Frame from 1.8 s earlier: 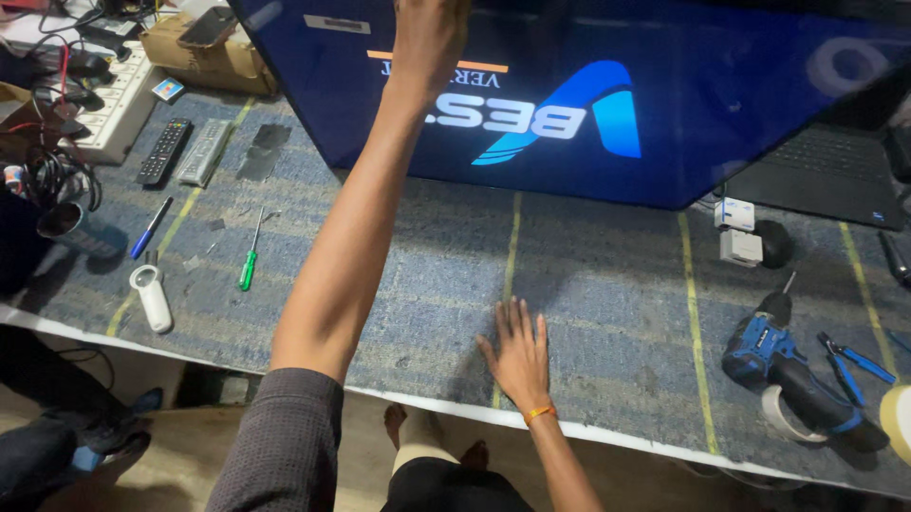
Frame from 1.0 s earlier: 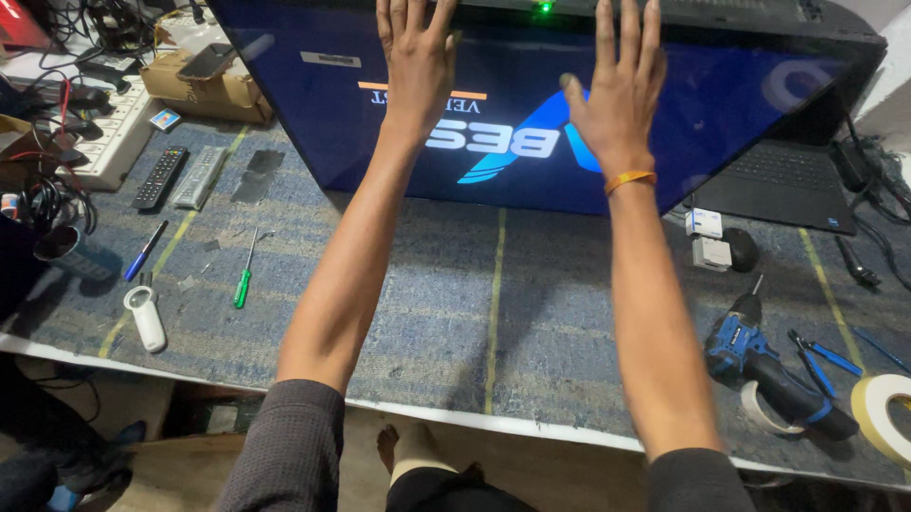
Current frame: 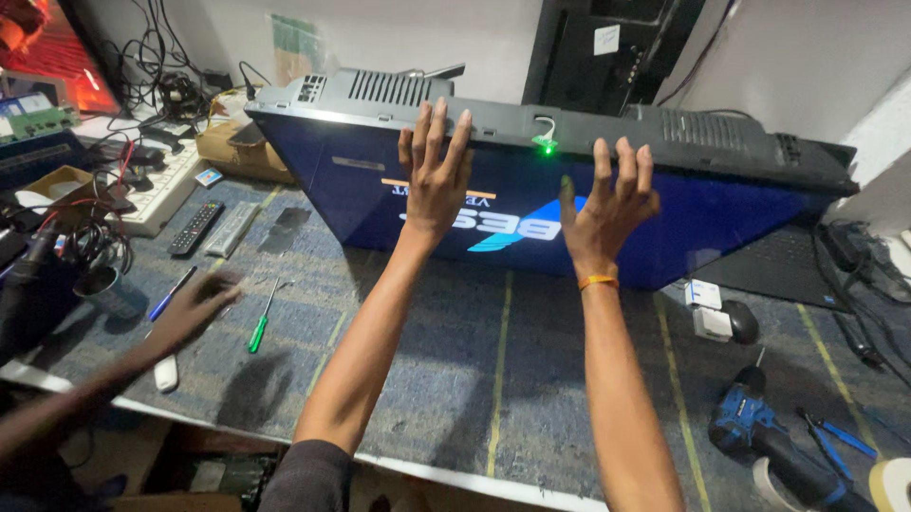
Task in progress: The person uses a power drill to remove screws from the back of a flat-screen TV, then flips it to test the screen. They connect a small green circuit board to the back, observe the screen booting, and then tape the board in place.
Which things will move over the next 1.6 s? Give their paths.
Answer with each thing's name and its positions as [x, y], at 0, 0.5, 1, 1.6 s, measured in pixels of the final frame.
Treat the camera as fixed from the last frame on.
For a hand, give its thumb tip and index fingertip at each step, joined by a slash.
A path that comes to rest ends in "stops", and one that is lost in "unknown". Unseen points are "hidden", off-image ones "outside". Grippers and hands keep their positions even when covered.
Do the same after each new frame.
left hand: [468, 149]/[467, 115] [419, 151]/[454, 123] [484, 183]/[487, 187] [467, 147]/[472, 156]

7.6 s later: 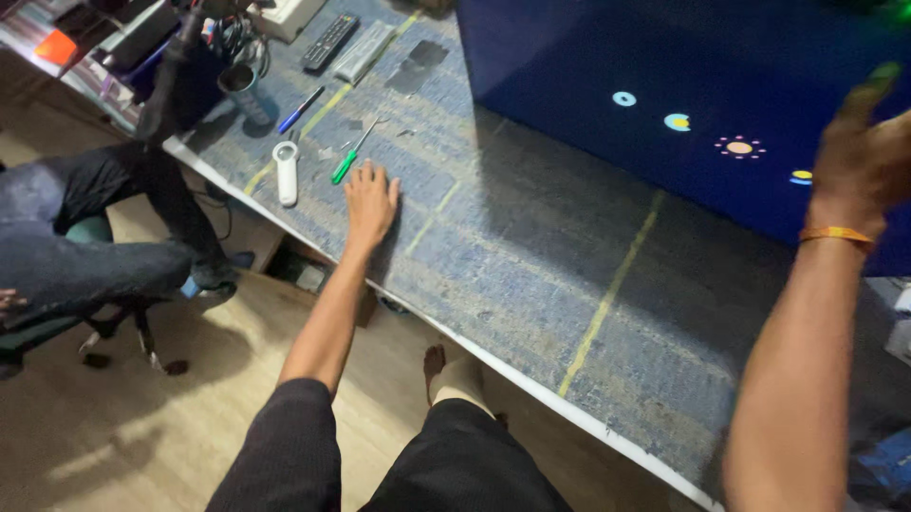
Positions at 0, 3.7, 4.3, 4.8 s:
black flat-screen TV: [697, 100] hidden hidden [708, 137]
left hand: [410, 169]/[390, 155] [388, 326]/[393, 311] [440, 423]/[441, 409] [450, 269]/[467, 241]

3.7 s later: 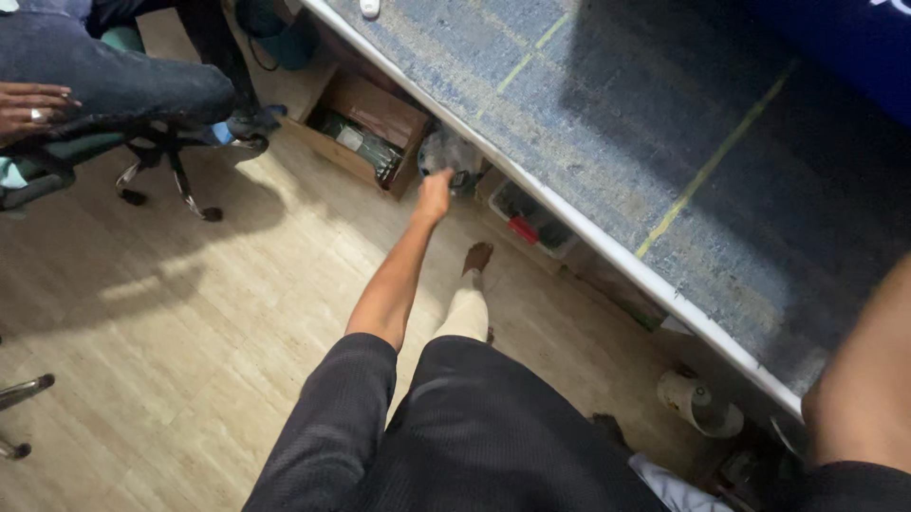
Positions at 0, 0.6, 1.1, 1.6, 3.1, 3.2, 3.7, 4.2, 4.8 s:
left hand: [459, 170]/[466, 156] [499, 270]/[499, 259] [574, 85]/[612, 44] outside outside outside outside outside outside

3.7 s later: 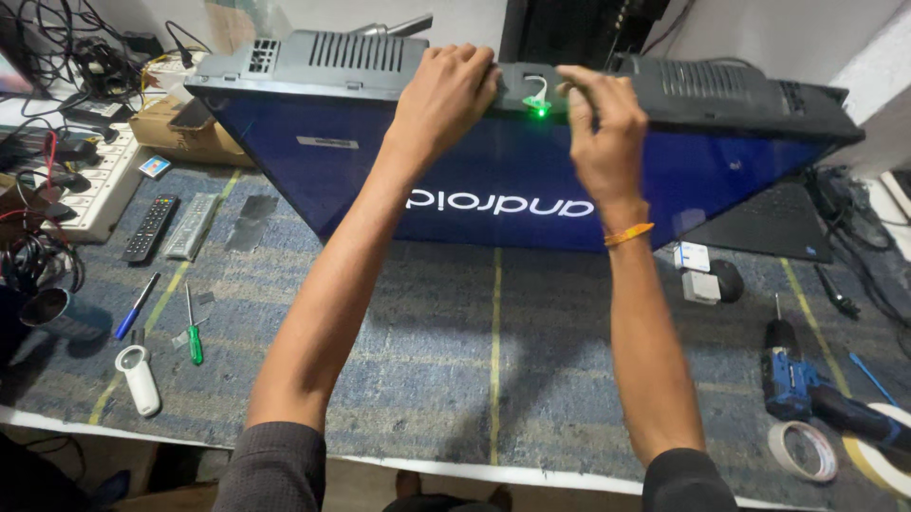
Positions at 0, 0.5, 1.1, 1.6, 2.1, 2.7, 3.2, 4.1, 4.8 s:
small green circuit board with LED: [538, 105] [526, 101] [529, 91] [524, 89] [524, 92] [531, 98] [533, 99] [527, 104] [526, 105]
left hand: [496, 73]/[483, 69] [497, 82]/[490, 68] [517, 80]/[517, 69] [519, 81]/[517, 70] [520, 82]/[515, 71] [516, 87]/[518, 75] [520, 95]/[529, 81] [519, 106]/[520, 83] [521, 109]/[520, 87]
right hand: [560, 96]/[557, 70] [544, 98]/[548, 87] [549, 84]/[550, 74] [550, 76]/[550, 68] [550, 85]/[546, 75] [547, 101]/[543, 85] [539, 118]/[538, 81] [528, 120]/[547, 104] [536, 119]/[545, 100]

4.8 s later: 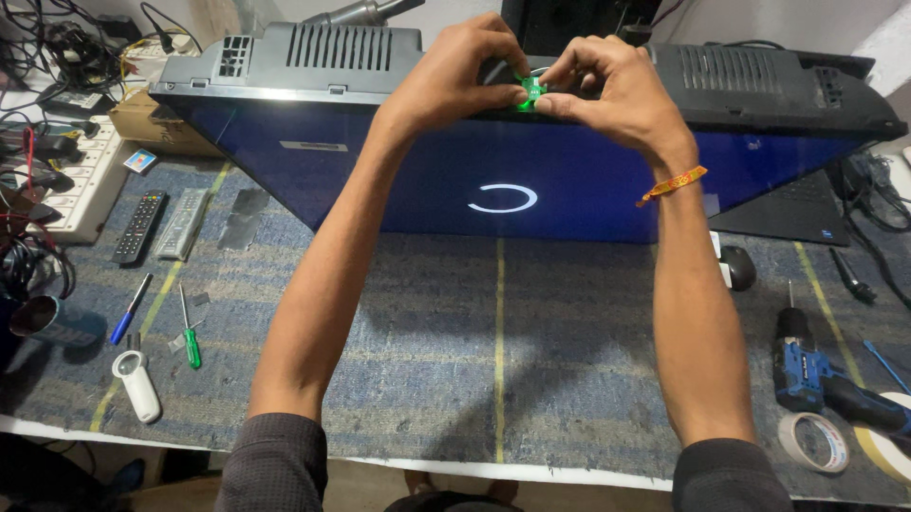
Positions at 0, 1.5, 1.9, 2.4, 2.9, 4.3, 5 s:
small green circuit board with LED: [530, 94] [559, 75] [555, 70] [550, 70] [543, 73] [549, 57] [549, 64]
left hand: [523, 96]/[523, 71] [522, 69]/[514, 53] [526, 70]/[534, 51] [527, 67]/[530, 54] [525, 64]/[528, 50] [516, 60]/[522, 44] [521, 70]/[540, 56]
right hand: [540, 107]/[550, 85] [561, 65]/[557, 55] [552, 59]/[550, 53] [548, 58]/[547, 52] [543, 66]/[545, 60] [543, 69]/[549, 50] [556, 73]/[558, 61]

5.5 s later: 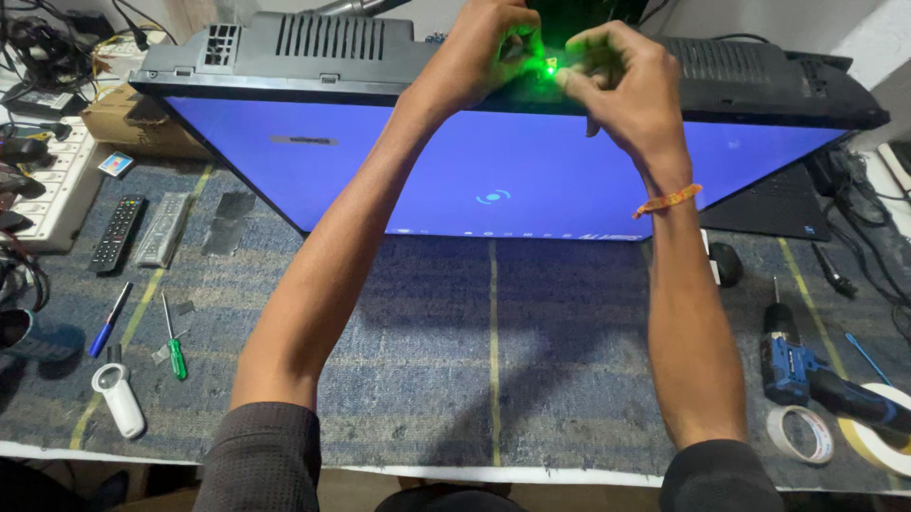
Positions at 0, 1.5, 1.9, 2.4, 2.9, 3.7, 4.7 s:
black flat-screen TV: [501, 137] [506, 151] [509, 270] [493, 358] [479, 357] [475, 370] [474, 392]
small green circuit board with LED: [549, 68] [553, 95] [542, 299] [518, 463] [488, 495] [476, 489] [493, 492]
left hand: [528, 62]/[525, 45] [469, 160]/[466, 151] [473, 320]/[476, 316] [462, 452]/[466, 471] [457, 481]/[458, 468] [455, 492]/[453, 497] [486, 507]/[485, 475]
right hand: [562, 78]/[569, 63] [578, 144]/[590, 93] [579, 316]/[559, 300] [544, 461]/[532, 465] [523, 501]/[513, 490] [494, 499]/[497, 492] [498, 492]/[502, 490]

